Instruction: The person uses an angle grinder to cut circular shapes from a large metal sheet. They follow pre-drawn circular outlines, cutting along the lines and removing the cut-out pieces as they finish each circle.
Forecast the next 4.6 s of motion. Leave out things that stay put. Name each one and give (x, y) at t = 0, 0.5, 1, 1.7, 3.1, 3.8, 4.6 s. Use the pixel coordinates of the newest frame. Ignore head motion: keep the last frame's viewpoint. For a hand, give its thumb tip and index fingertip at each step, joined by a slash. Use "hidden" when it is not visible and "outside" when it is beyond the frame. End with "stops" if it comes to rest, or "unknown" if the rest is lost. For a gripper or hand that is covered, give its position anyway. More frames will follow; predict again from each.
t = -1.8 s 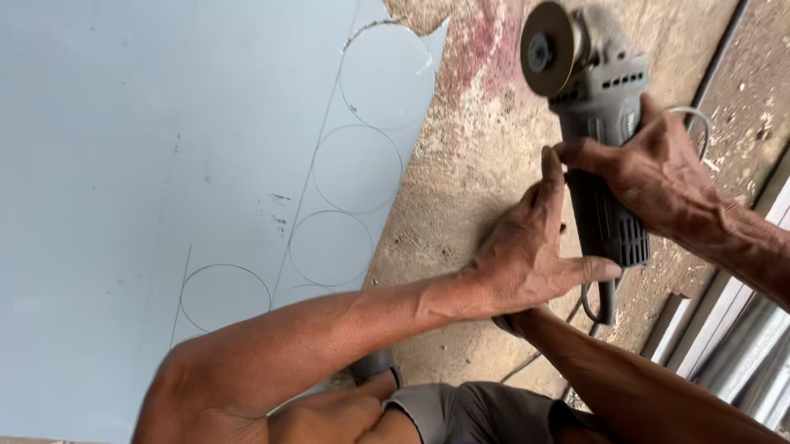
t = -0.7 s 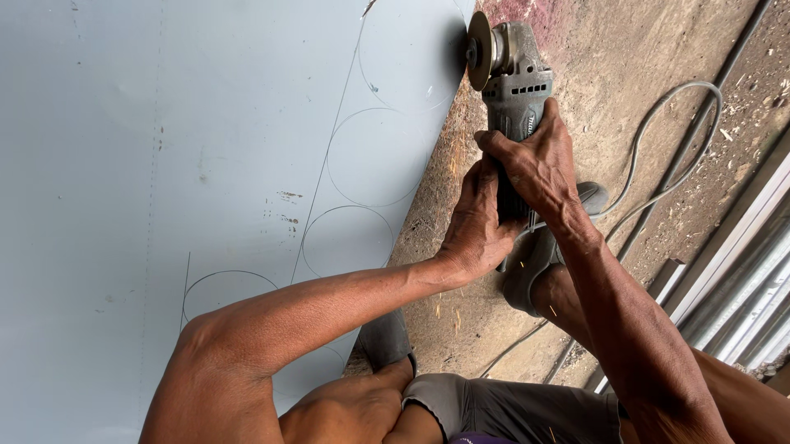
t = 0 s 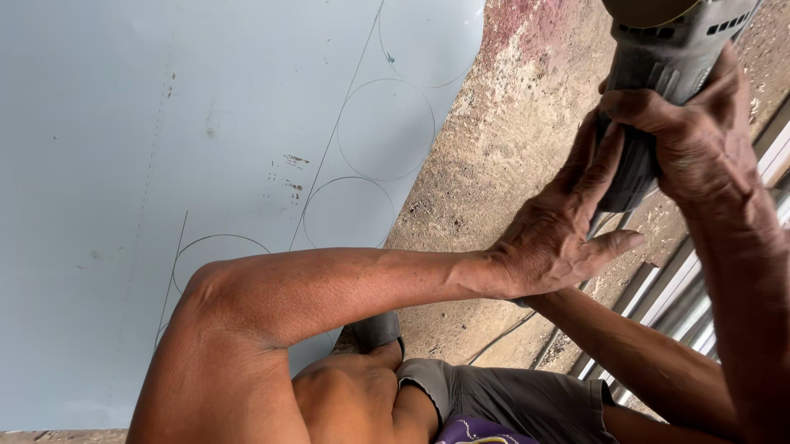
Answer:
grey corded angle grinder: (654, 74) (680, 141) (624, 112) hidden outside outside outside
left hand: (649, 241)/(616, 122) (669, 343)/(659, 203) (553, 285)/(526, 281) (734, 235)/(701, 219) (677, 52)/(625, 53) outside outside
right hand: (611, 110)/(653, 45) (630, 190)/(658, 91) (599, 150)/(608, 98) (689, 57)/outside outside outside outside

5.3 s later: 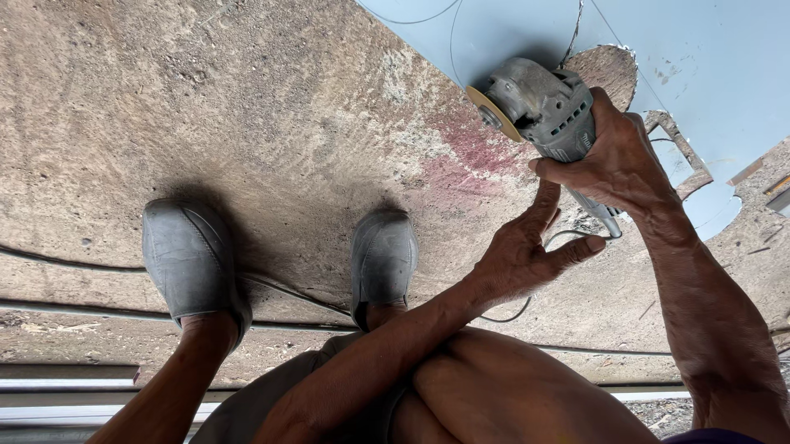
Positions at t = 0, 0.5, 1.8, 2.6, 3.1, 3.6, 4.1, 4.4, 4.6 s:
grey corded angle grinder: (562, 131) (559, 128) (555, 127) (552, 125) (546, 116) (547, 123) (543, 127) (538, 118) (542, 120)
left hand: (601, 247)/(554, 168) (603, 244)/(553, 166) (612, 249)/(563, 170) (607, 248)/(553, 160) (597, 248)/(540, 158) (602, 250)/(545, 162) (596, 253)/(532, 168) (597, 247)/(533, 157) (587, 254)/(531, 164)
right hand: (539, 170)/(572, 109) (536, 165)/(570, 103) (534, 166)/(569, 103) (528, 164)/(566, 106) (519, 157)/(557, 96) (522, 162)/(561, 104) (519, 167)/(560, 109) (510, 160)/(546, 95) (510, 160)/(549, 93)

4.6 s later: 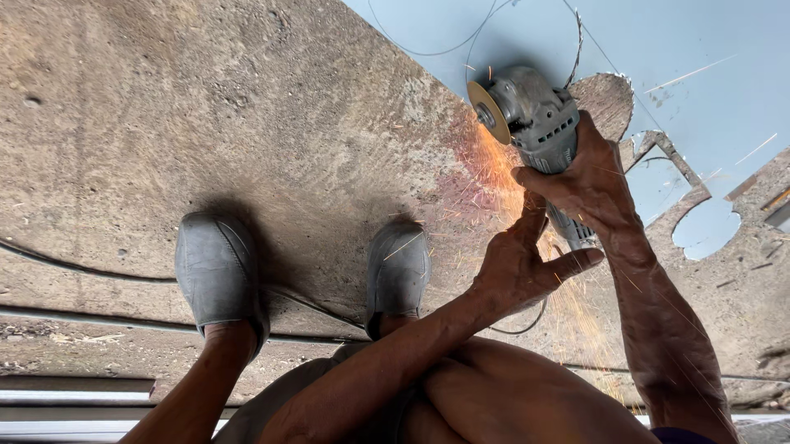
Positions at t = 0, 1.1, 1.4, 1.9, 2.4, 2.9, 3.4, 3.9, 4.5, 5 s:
left hand: (594, 265)/(538, 181) (589, 260)/(530, 175) (595, 275)/(529, 184) (589, 261)/(526, 174) (588, 266)/(524, 180) (586, 265)/(522, 175) (575, 283)/(525, 192) (552, 278)/(506, 193) stops
right hand: (517, 178)/(553, 117) (512, 174)/(548, 116) (522, 181)/(555, 114) (511, 179)/(549, 116) (512, 178)/(549, 121) (508, 176)/(545, 121) (516, 188)/(549, 125) (497, 184)/(535, 131) (497, 179)/(534, 132) (496, 176)/(532, 128)

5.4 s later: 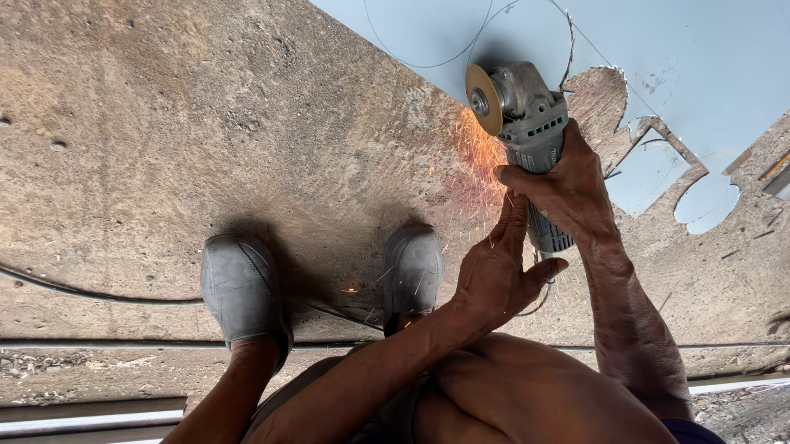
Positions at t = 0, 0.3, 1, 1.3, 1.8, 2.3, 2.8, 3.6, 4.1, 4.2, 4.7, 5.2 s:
grey corded angle grinder: (533, 142) (534, 138) (533, 142) (549, 163) (546, 155) (542, 172) (525, 184) (509, 169) (509, 169) (509, 168) (512, 164) (513, 159)
left hand: (564, 267)/(512, 185) (566, 263)/(514, 181) (565, 268)/(516, 185) (567, 274)/(527, 194) (547, 230)/(531, 188) (551, 255)/(525, 201) (522, 278)/(494, 212) (518, 265)/(484, 190) (526, 264)/(490, 188) (527, 265)/(491, 190) (532, 267)/(502, 191) (536, 266)/(499, 182)
right hand: (501, 176)/(536, 127) (502, 173)/(537, 120) (504, 178)/(537, 129) (517, 196)/(550, 141) (516, 179)/(544, 132) (507, 199)/(544, 155) (489, 203)/(528, 166) (475, 193)/(515, 151) (476, 193)/(516, 156) (476, 193)/(514, 158) (476, 189)/(522, 138) (479, 186)/(521, 138)

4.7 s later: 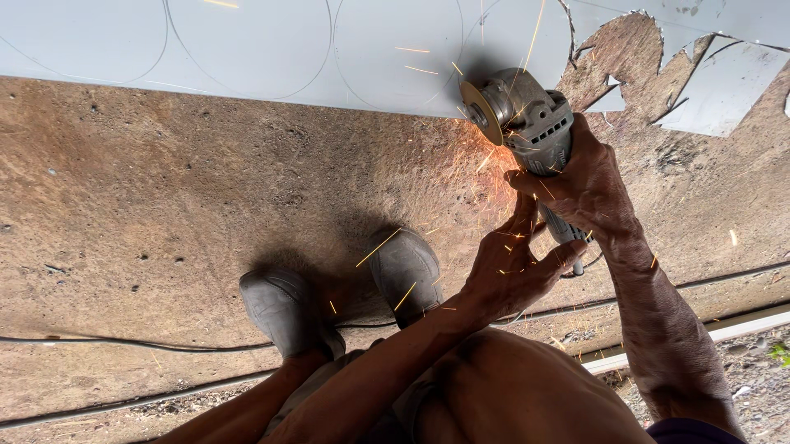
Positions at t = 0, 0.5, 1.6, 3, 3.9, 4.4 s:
left hand: (586, 250)/(537, 175) (589, 249)/(531, 166) (606, 254)/(548, 168) (598, 254)/(542, 173) (566, 249)/(505, 173) (563, 246)/(506, 172)
right hand: (509, 179)/(547, 108) (511, 177)/(546, 109) (522, 176)/(568, 117) (522, 177)/(553, 119) (504, 175)/(529, 124) (501, 174)/(525, 125)

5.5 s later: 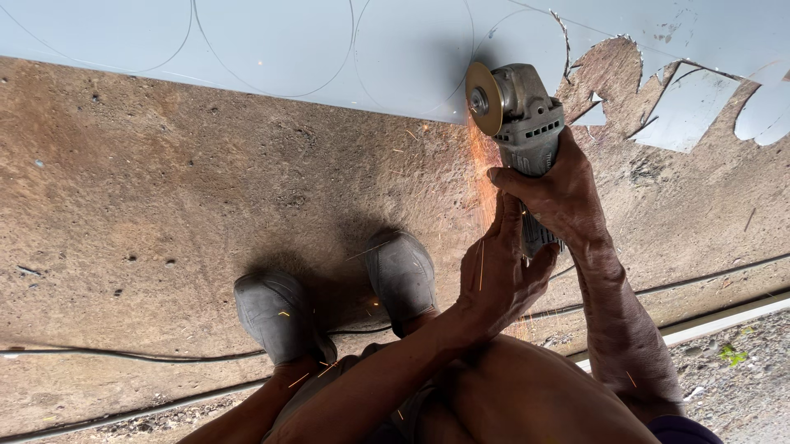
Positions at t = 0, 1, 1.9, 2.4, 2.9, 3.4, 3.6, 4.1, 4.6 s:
grey corded angle grinder: (530, 146) (535, 149) (564, 168) (548, 163) (552, 177) (540, 193) (517, 181) (497, 174) (504, 169)
left hand: (553, 252)/(503, 179) (563, 261)/(506, 181) (575, 267)/(538, 194) (568, 278)/(503, 268) (570, 283)/(513, 206) (567, 297)/(526, 242) (534, 284)/(488, 219) (483, 277)/(523, 267) (502, 281)/(527, 235)
right hand: (495, 176)/(522, 129) (502, 179)/(530, 135) (530, 193)/(544, 157) (523, 186)/(534, 158) (522, 198)/(546, 164) (497, 216)/(518, 191) (484, 202)/(512, 168) (464, 198)/(501, 157) (470, 191)/(507, 154)

